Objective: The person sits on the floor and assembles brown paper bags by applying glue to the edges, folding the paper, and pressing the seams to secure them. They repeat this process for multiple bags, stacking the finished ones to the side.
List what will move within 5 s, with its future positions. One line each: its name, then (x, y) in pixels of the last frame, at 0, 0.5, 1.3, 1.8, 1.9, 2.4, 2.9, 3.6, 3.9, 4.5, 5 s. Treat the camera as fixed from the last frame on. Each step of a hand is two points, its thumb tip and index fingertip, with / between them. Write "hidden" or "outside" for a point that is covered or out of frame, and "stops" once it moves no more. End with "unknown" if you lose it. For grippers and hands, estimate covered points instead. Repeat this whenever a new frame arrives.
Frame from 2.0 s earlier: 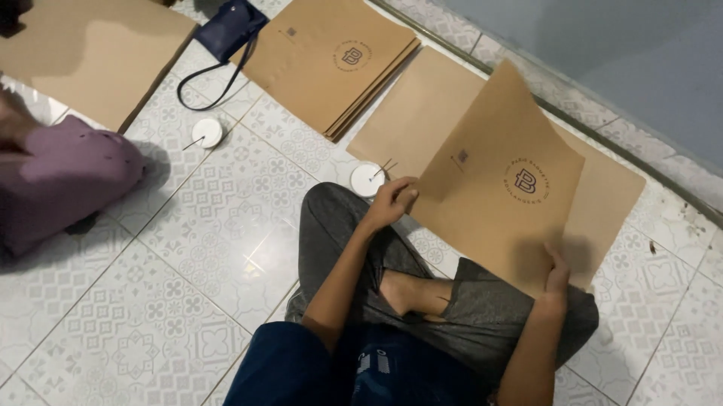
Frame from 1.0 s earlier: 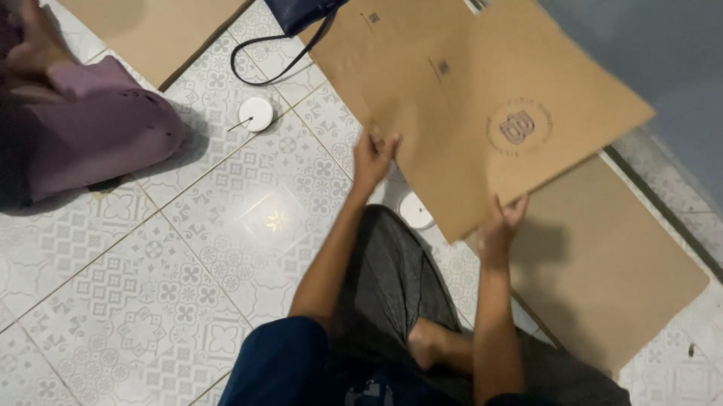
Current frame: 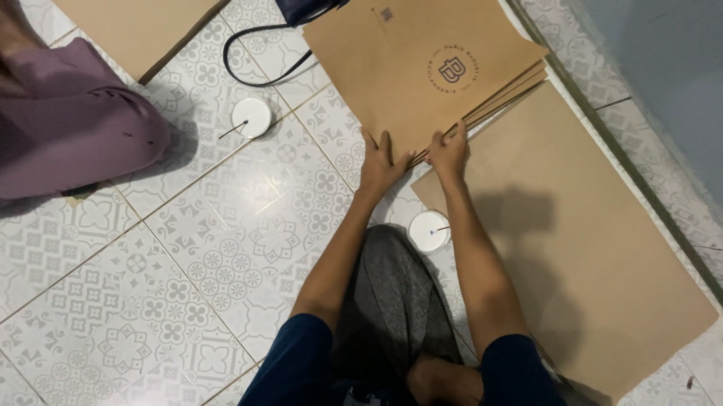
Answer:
brown paper bag sheet with logo: (420, 65) (439, 65) stops
brown paper bag sheet with logo: (559, 237) (559, 237) (566, 249) (557, 244) (550, 237) (558, 240) (564, 242) (560, 242) (561, 244) (560, 242) (570, 251)
left hand: (415, 152)/(387, 130) (445, 199)/(425, 172) (523, 351)/(538, 334) (546, 335)/(545, 329) (549, 335)/(545, 329) (557, 329)/(550, 324) (550, 330)/(545, 324) (549, 333)/(539, 327) (545, 337)/(539, 329) (535, 345)/(547, 343) (537, 354)/(543, 356)
right hand: (440, 134)/(457, 122) (478, 208)/(494, 193) (518, 345)/(522, 340) outside/(674, 402) outside outside outside outside outside outside outside

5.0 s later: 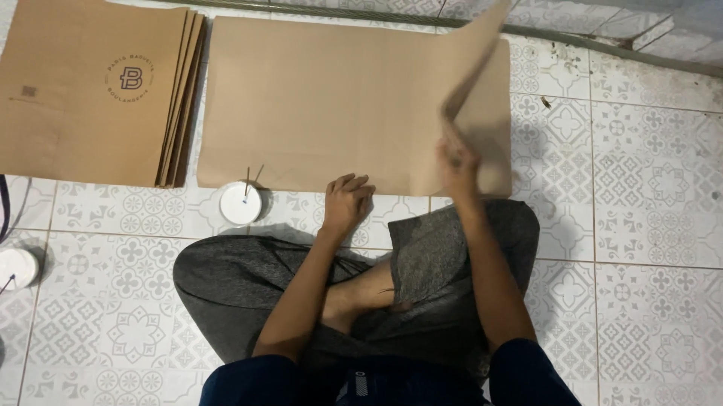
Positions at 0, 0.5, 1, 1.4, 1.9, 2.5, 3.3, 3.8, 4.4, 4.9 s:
brown paper bag sheet with logo: (361, 107) (338, 104) (327, 104) (325, 107) (305, 107) (305, 108) (305, 110) (309, 107) (307, 103) (311, 96)
left hand: (368, 195)/(374, 192) (338, 178)/(331, 174) (317, 170)/(296, 158) (350, 171)/(332, 154) (374, 188)/(377, 162) (385, 193)/(383, 166) (391, 191)/(392, 170) (380, 180)/(381, 171) (381, 182)/(385, 175) (383, 181)/(385, 179)
right hand: (433, 135)/(440, 127) (363, 184)/(360, 170) (387, 153)/(404, 121) (383, 156)/(414, 123) (380, 156)/(392, 137) (382, 157)/(389, 149) (388, 160)/(385, 167) (380, 158)/(387, 176) stops

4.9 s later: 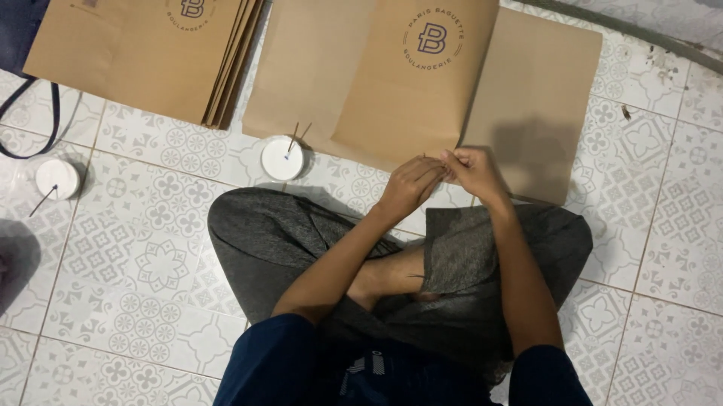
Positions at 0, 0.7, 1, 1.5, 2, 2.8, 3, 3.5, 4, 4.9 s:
brown paper bag sheet with logo: (387, 64) (380, 74) (385, 81) (388, 80) (390, 81) (388, 81) (385, 79) (386, 77) (391, 77) (390, 81)
left hand: (443, 172)/(445, 170) (449, 179)/(453, 175) (449, 183)/(455, 180) (437, 178)/(434, 164) (402, 161)/(380, 132) (350, 154)/(351, 141) (350, 157)/(350, 141) (355, 162)/(352, 141) (371, 167)/(362, 152) (444, 177)/(446, 161)
right hand: (443, 152)/(445, 171) (455, 155)/(458, 157) (466, 158)/(462, 160) (452, 160)/(451, 144) (441, 161)/(445, 139) (438, 163)/(451, 133) (427, 168)/(449, 133) (428, 173)/(458, 127) (459, 161)/(474, 143) (463, 166)/(465, 154)

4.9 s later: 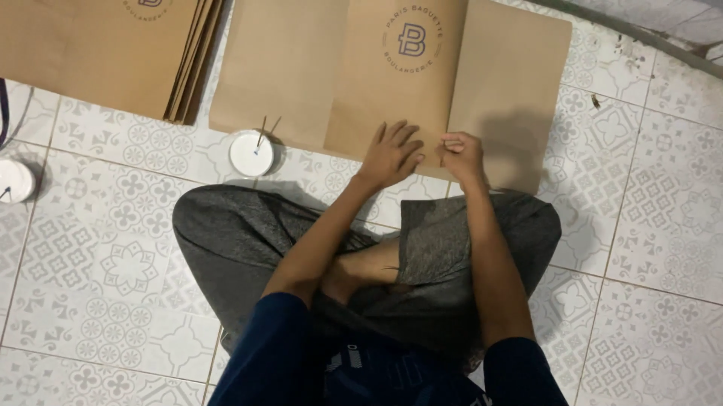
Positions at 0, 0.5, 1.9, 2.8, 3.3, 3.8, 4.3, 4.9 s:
brown paper bag sheet with logo: (365, 61) (367, 56) (375, 50) (366, 55) (365, 62) (369, 61) (371, 52) (378, 49)
left hand: (421, 159)/(423, 143) (427, 159)/(433, 128) (441, 153)/(440, 124) (441, 157)/(440, 141) (436, 162)/(439, 144) (441, 162)/(444, 142) (441, 161)/(444, 134) (422, 105)/(423, 90)
right hand: (440, 148)/(442, 136) (412, 136)/(433, 120) (430, 65)/(448, 46) (444, 127)/(446, 107) (445, 163)/(441, 129) (461, 84)/(461, 58) (475, 22)/outside (464, 100)/(491, 79)

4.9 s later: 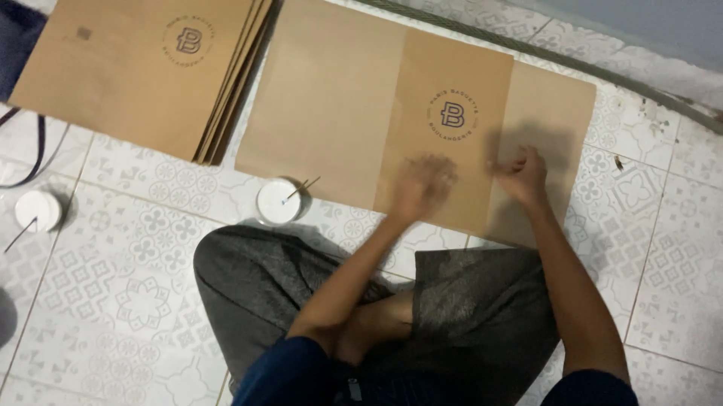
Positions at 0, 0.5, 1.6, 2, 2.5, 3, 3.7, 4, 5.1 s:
brown paper bag sheet with logo: (407, 117) (438, 128) (450, 166) (458, 163) (452, 162) (467, 168) (463, 157) (462, 160) (424, 107)
left hand: (450, 182)/(451, 166) (348, 142)/(317, 121) (406, 173)/(417, 164) (418, 174)/(400, 162) (380, 171)/(377, 166) (397, 184)/(389, 177) (393, 173)/(393, 165) (389, 161)/(386, 154) (410, 188)/(398, 204)
right hand: (492, 168)/(520, 148) (517, 181)/(539, 171) (433, 169)/(436, 163) (452, 181)/(468, 164) (427, 186)/(442, 156) (403, 197)/(404, 180) (395, 212)/(393, 185) (397, 221)/(393, 196) (435, 193)/(440, 170)

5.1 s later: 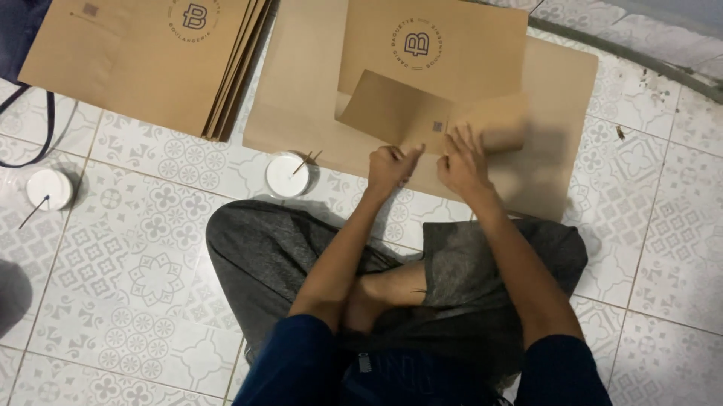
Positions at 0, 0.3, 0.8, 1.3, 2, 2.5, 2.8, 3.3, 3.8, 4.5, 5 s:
left hand: (419, 151)/(407, 168) (418, 146)/(421, 136) (416, 156)/(420, 133) (421, 154)/(424, 136) (365, 149)/(365, 126) (338, 136)/(342, 127) (333, 132)/(334, 129) (329, 133)/(332, 131) (327, 135)/(327, 131) stops
right hand: (443, 156)/(447, 135) (424, 154)/(426, 131) (452, 163)/(466, 143) (498, 166)/(514, 152) (516, 160)/(529, 151) (440, 149)/(431, 133) (365, 148)/(357, 115) (352, 143)/(334, 118) (419, 150)/(413, 120) (344, 142)/(348, 111) (504, 151)/(526, 134)

